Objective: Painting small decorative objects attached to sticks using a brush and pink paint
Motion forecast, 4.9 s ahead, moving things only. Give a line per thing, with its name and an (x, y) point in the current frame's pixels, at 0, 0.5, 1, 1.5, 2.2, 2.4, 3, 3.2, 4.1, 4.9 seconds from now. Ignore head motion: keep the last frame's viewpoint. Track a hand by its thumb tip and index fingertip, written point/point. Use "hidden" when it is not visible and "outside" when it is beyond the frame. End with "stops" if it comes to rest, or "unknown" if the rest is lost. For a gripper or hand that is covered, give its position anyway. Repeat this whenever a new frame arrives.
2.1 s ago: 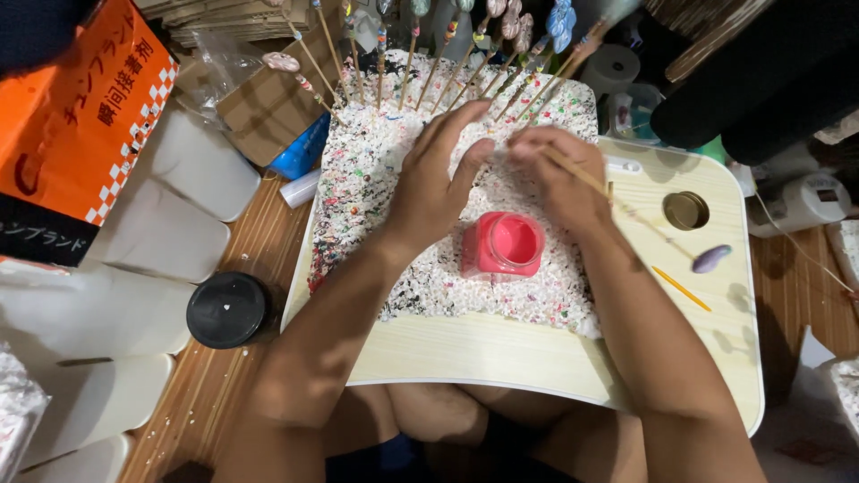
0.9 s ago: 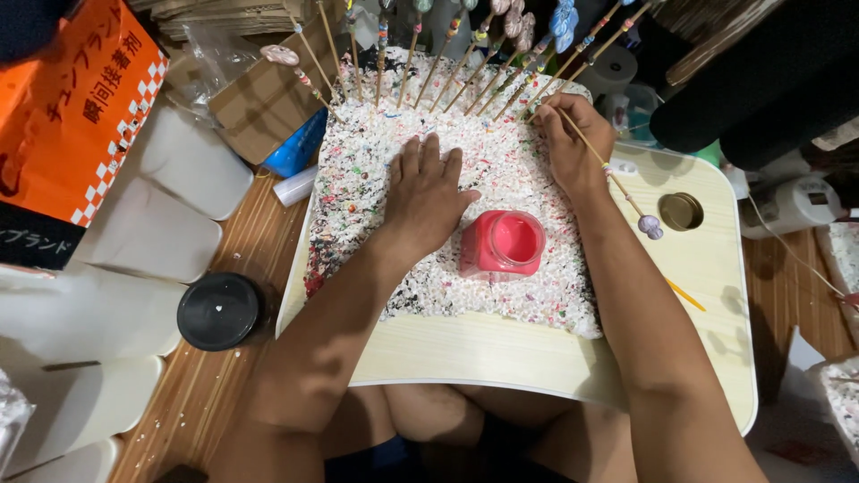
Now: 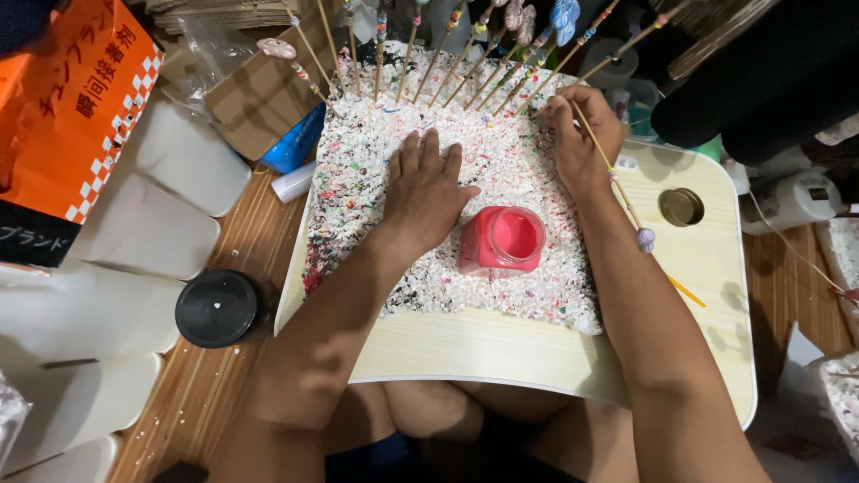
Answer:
beaded stick with purple ornament (used as brush): (608, 168) (606, 161) (601, 161) (655, 216) outside outside outside outside (683, 268) (640, 176)
stick with pinkish-brown marbled ornament: hidden hidden hidden hidden hidden outside outside outside (541, 107) (486, 102)
left hand: (476, 186)/(454, 145) (476, 187)/(453, 146) (475, 189)/(454, 149) (475, 185)/(456, 150) (817, 444)/(847, 394) outside outside outside (543, 126)/(563, 119) (477, 117)/(495, 109)
right hand: (558, 102)/(558, 99) (552, 104)/(548, 104) (549, 105)/(545, 103) (595, 143)/(590, 128) outside outside outside outside (606, 194)/(601, 166) (555, 179)/(549, 175)

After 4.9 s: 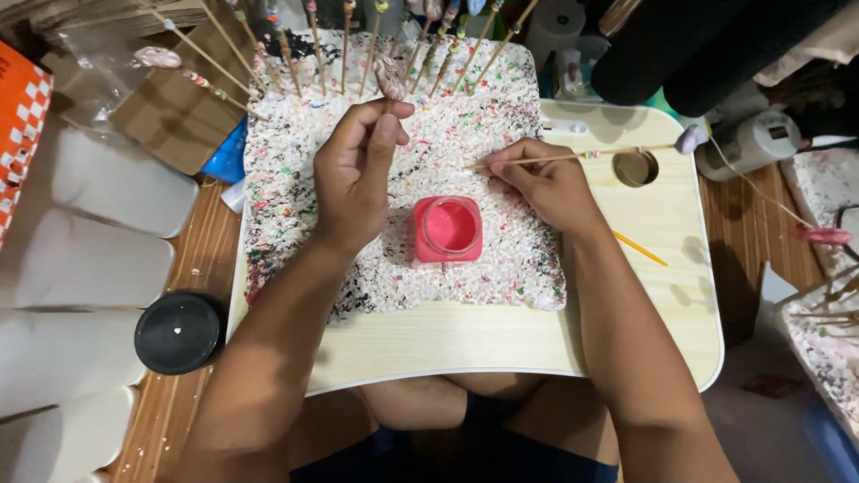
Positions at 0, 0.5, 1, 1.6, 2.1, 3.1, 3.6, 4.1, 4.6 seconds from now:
beaded stick with purple ornament (used as brush): (584, 154) (590, 141) (648, 160) (622, 212) (608, 230) (689, 115) (648, 175) (644, 171) (641, 178)
stick with pinkish-brown marbled ornament: (391, 107) (391, 109) (389, 110) (400, 111) (404, 109) (404, 139) (427, 165) (430, 169) (429, 174)
left hand: (388, 122)/(410, 110) (387, 125)/(408, 112) (386, 125)/(410, 115) (394, 128)/(421, 132) (400, 129)/(422, 124) (411, 150)/(433, 155) (435, 167)/(450, 173) stops
right hand: (499, 168)/(494, 164) (503, 157)/(501, 165) (553, 135)/(535, 136) (494, 221)/(479, 218) (485, 223)/(476, 220) (601, 122)/(570, 126) (520, 158)/(515, 144) (509, 162)/(502, 152) (502, 165)/(500, 161)

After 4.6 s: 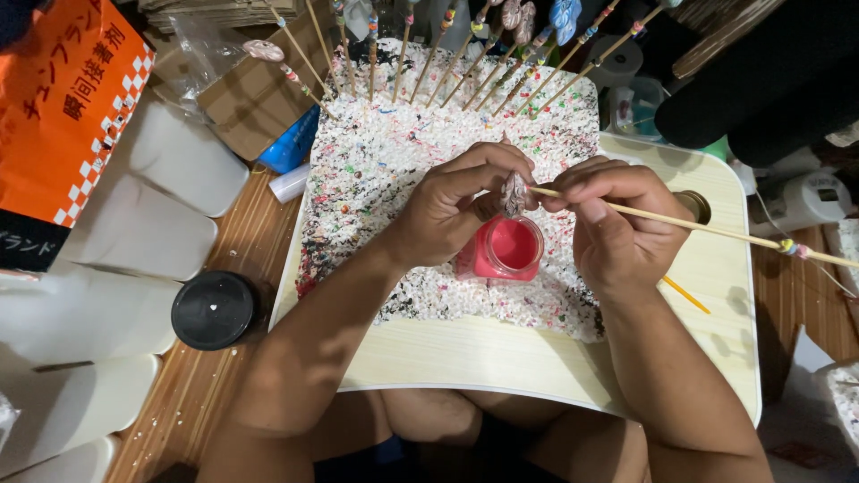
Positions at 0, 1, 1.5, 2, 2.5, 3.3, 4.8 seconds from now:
beaded stick with purple ornament (used as brush): (732, 235) (681, 188) (659, 208) (690, 176) (725, 187) (713, 189) (608, 247)
stick with pinkish-brown marbled ornament: (510, 200) (478, 154) (484, 155) (480, 166) (502, 201) (499, 203) (494, 157)
left hand: (511, 197)/(524, 203) (476, 169)/(495, 158) (480, 170)/(500, 162) (481, 178)/(499, 158) (495, 195)/(512, 183) (487, 188)/(509, 197) (493, 168)/(492, 145)
right hand: (583, 201)/(579, 196) (571, 239)/(549, 231) (551, 244)/(536, 239) (583, 239)/(552, 233) (597, 193)/(579, 202) (562, 216)/(558, 213) (495, 203)/(496, 194)

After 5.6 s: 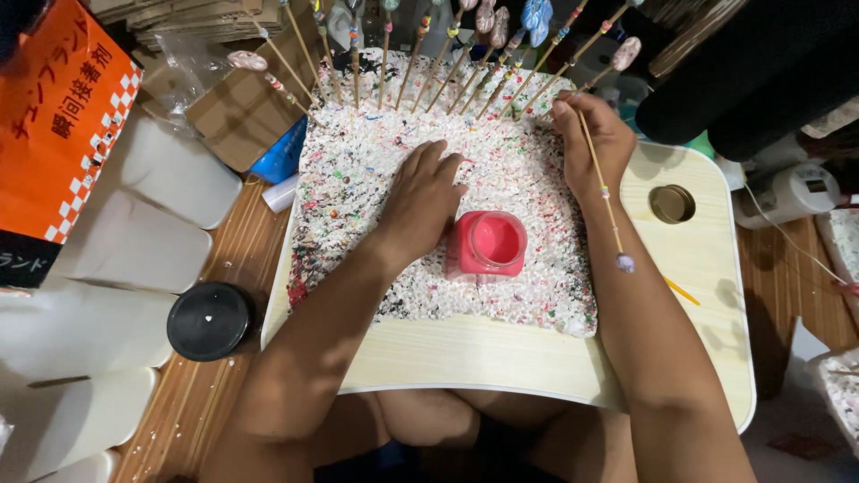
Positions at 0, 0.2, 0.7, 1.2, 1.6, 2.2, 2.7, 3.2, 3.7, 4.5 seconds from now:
beaded stick with purple ornament (used as brush): (603, 186) (597, 186) (592, 184) (587, 178) (583, 175) (612, 169) (676, 264) (700, 292) (676, 291) (694, 281)
stick with pinkish-brown marbled ornament: (592, 82) (588, 84) (581, 87) (569, 86) (567, 87) (562, 99) stops
left hand: (464, 190)/(459, 159) (464, 191)/(457, 160) (464, 190)/(458, 159) (463, 191)/(456, 160) (464, 189)/(458, 160) (462, 195)/(456, 161) (465, 207)/(459, 162) (440, 207)/(448, 177) (473, 303)/(462, 222) (490, 312)/(464, 222)
right hand: (561, 104)/(563, 102) (556, 106)/(556, 101) (552, 112)/(552, 109) (542, 116)/(540, 115) (544, 116)/(541, 117) (569, 119)/(566, 102) (591, 193)/(575, 187) (593, 260)/(584, 251) (575, 267)/(568, 263) (587, 259)/(579, 260)

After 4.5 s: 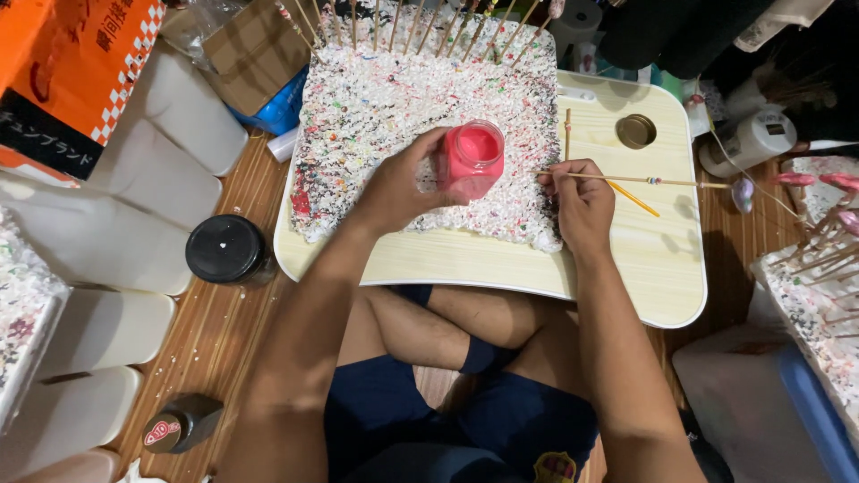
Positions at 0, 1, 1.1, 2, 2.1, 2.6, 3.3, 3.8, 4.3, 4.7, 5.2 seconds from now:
beaded stick with purple ornament (used as brush): (647, 180) (552, 187) (533, 185) (542, 195) (542, 195) (545, 190) (550, 194) (545, 192) stops
jar of pink paint: (470, 161) (472, 156) (470, 157) (486, 153) (489, 147) (486, 158) (489, 153) (489, 148) (487, 158) (486, 157) (489, 148)
left hand: (471, 203)/(450, 131) (402, 122)/(395, 98) (405, 122)/(397, 100) (435, 121)/(416, 104) stops
right hand: (558, 170)/(551, 171) (483, 189)/(484, 114) (467, 189)/(476, 124) (476, 177)/(497, 122) (481, 173)/(505, 118) (479, 186)/(497, 127) (481, 185)/(498, 124) (478, 177)/(501, 117) (485, 183)/(497, 127) (484, 185)/(496, 129) (481, 180)/(502, 118)

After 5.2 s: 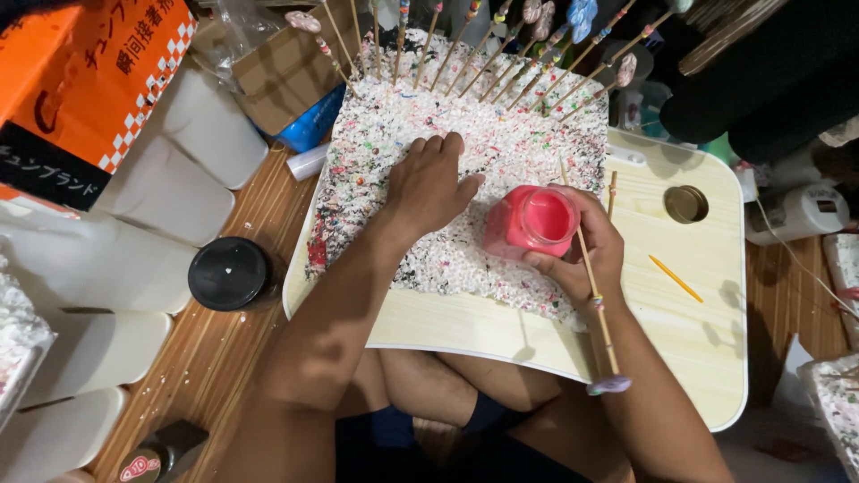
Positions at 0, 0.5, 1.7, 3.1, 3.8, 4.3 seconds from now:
beaded stick with purple ornament (used as brush): (592, 284) (591, 284) (615, 273) (664, 182) (665, 183) (662, 193)
jar of pink paint: (532, 224) (524, 229) (511, 223) stops
left hand: (474, 181)/(454, 157) (473, 179)/(453, 156) (476, 165)/(469, 150) (470, 165)/(465, 157) stops
right hand: (520, 263)/(551, 194) (520, 268)/(543, 197) (578, 243)/(557, 174) (578, 185)/(555, 194) (570, 188)/(552, 200) (568, 190)/(553, 202)

